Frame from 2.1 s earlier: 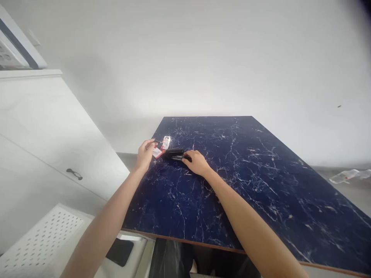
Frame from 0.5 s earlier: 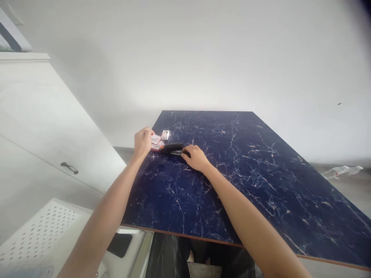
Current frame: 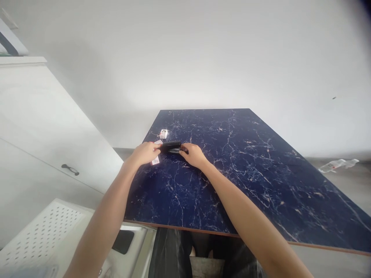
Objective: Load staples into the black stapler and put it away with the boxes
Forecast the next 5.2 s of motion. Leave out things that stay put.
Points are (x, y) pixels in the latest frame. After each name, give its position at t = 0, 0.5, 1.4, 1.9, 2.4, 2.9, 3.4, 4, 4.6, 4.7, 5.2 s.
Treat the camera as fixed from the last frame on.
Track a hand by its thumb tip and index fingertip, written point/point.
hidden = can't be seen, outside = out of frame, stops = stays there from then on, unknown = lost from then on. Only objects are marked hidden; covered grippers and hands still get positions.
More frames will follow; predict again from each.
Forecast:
black stapler: (172, 147) (171, 148) (178, 151) hidden hidden hidden hidden (172, 148) stops
red and white staple box: (158, 144) (166, 139) (178, 138) (190, 146) (190, 148) (192, 147) (192, 146) (150, 134) (154, 143) (154, 142) (156, 140)
left hand: (158, 152)/(161, 149) (161, 131)/(164, 136) (177, 142)/(175, 134) (186, 147)/(188, 141) (187, 148)/(186, 146) (189, 149)/(186, 146) (189, 149)/(187, 144) (146, 134)/(146, 132) (158, 146)/(157, 141) (159, 147)/(158, 141) (162, 130)/(158, 125)
right hand: (180, 152)/(180, 150) (186, 152)/(183, 150) (194, 141)/(193, 140) (198, 148)/(196, 146) (210, 142)/(208, 140) (204, 142)/(203, 145) (199, 144)/(199, 144) (194, 152)/(192, 152) (194, 155)/(191, 155) stops

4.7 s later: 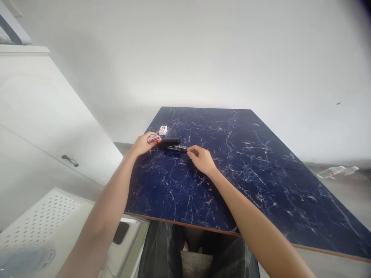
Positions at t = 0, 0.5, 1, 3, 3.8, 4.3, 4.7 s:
black stapler: (170, 144) (170, 143) (170, 143) (190, 156) (189, 157) (189, 157) (201, 158)
red and white staple box: (153, 137) (214, 170) stops
red and white staple box: (153, 141) (153, 141) (156, 140) hidden (174, 168) stops
small white patterned box: (163, 130) (163, 130) (168, 133) (185, 147) (191, 141) stops
left hand: (158, 143)/(157, 136) (162, 126)/(158, 121) (167, 135)/(170, 128) (187, 145)/(186, 147) (181, 158)/(182, 146) (188, 181)/(181, 162) (192, 163)/(199, 154)
right hand: (190, 152)/(187, 152) (190, 152)/(186, 152) (190, 152)/(186, 152) (190, 153)/(194, 142) (217, 145)/(213, 142) (209, 166)/(204, 153) (213, 166)/(209, 151)

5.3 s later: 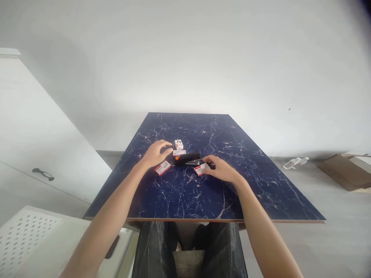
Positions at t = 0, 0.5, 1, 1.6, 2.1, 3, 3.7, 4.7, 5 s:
red and white staple box: (201, 169) (199, 167) (199, 169) (201, 171) (201, 171) (196, 161) (194, 156) (189, 160) (189, 157)
left hand: (173, 151)/(174, 147) (179, 162)/(181, 154) (175, 156)/(177, 156) (178, 157)/(177, 157) (177, 157)/(177, 157) (190, 159)/(191, 157) (186, 156)/(188, 152) (187, 159)/(184, 157) (188, 157)/(184, 156)
right hand: (204, 168)/(203, 161) (204, 169)/(202, 163) (203, 174)/(201, 167) (200, 162)/(198, 158) (213, 161)/(213, 161) (198, 167)/(196, 159) (198, 161)/(202, 154) (201, 160)/(197, 161) (205, 155)/(200, 156)

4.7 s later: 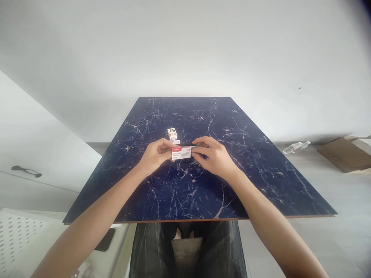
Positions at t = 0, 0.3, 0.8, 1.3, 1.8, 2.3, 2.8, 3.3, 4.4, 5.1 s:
red and white staple box: (181, 153) (182, 150) (177, 146) (179, 144) (186, 150) (191, 170) stops
silver strip of staples: hidden hidden (201, 141) (201, 149) (207, 143) (213, 138) (202, 144) (189, 151) (198, 151) hidden
left hand: (179, 152)/(175, 150) (179, 150)/(175, 148) (171, 143)/(169, 143) (171, 143)/(171, 141) (176, 148)/(180, 144) (188, 165)/(188, 164) (197, 159)/(204, 158) (187, 153)/(187, 153) (171, 147)/(172, 147) (172, 157)/(175, 145)
right hand: (196, 152)/(191, 154) (201, 147)/(195, 147) (205, 142)/(201, 138) (202, 140)/(197, 145) (195, 151)/(196, 153) (214, 136)/(215, 132) (193, 150)/(189, 139) (194, 153)/(191, 146) (203, 152)/(202, 153) (199, 166)/(194, 164)

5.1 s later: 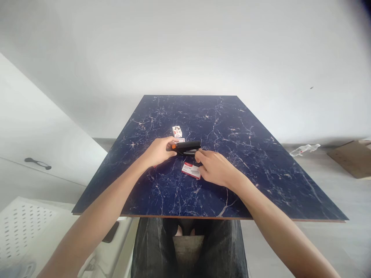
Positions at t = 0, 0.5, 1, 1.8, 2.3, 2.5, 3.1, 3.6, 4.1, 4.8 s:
black stapler: (187, 148) (191, 153) stops
red and white staple box: (191, 171) (191, 171) (201, 180) (205, 162) (205, 162) (204, 161) (182, 152) (181, 157) stops
red and white staple box: hidden hidden (176, 159) (181, 166) stops
red and white staple box: (179, 141) (179, 141) (179, 141) (176, 143) (182, 157) (182, 159) (181, 163) stops
small white patterned box: (177, 131) (177, 131) (177, 131) (177, 131) (177, 131) (177, 131) (175, 132) (176, 132) (179, 141) (182, 145)
left hand: (176, 154)/(180, 142) (176, 156)/(180, 145) (173, 168)/(181, 156) (178, 149)/(177, 143) (182, 168)/(184, 153) (184, 172)/(188, 149) (170, 145)/(176, 134) (168, 143)/(171, 130) (176, 145)/(183, 137) (173, 150)/(182, 136)
right hand: (203, 164)/(198, 162) (201, 160)/(205, 159) (210, 190)/(200, 178) (205, 172)/(207, 165) (205, 170)/(206, 163) (204, 170)/(207, 163) (184, 162)/(187, 155) (185, 155)/(187, 149) (197, 140)/(198, 136) (193, 148)/(199, 150)

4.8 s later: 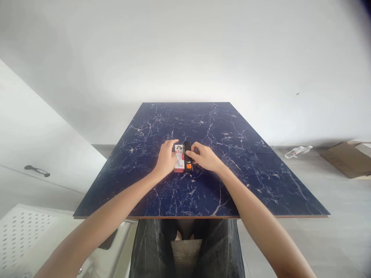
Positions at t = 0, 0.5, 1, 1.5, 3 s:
black stapler: (188, 156) (188, 156) (195, 152) (255, 140) (259, 142)
red and white staple box: (179, 161) (179, 161) (188, 159) (247, 144) (251, 146)
red and white staple box: (179, 170) (179, 170) (189, 168) (248, 151) (249, 153)
red and white staple box: (179, 168) (179, 168) (189, 165) (248, 148) (250, 151)
small white patterned box: (179, 149) (179, 148) (187, 147) (244, 136) (242, 138)
left hand: (170, 154)/(178, 141) (173, 176)/(180, 145) (186, 171)/(191, 143) (245, 157)/(245, 134) (183, 162)/(182, 146)
right hand: (188, 152)/(193, 154) (188, 151)/(193, 155) (195, 156)/(199, 150) (253, 142)/(255, 138) unknown

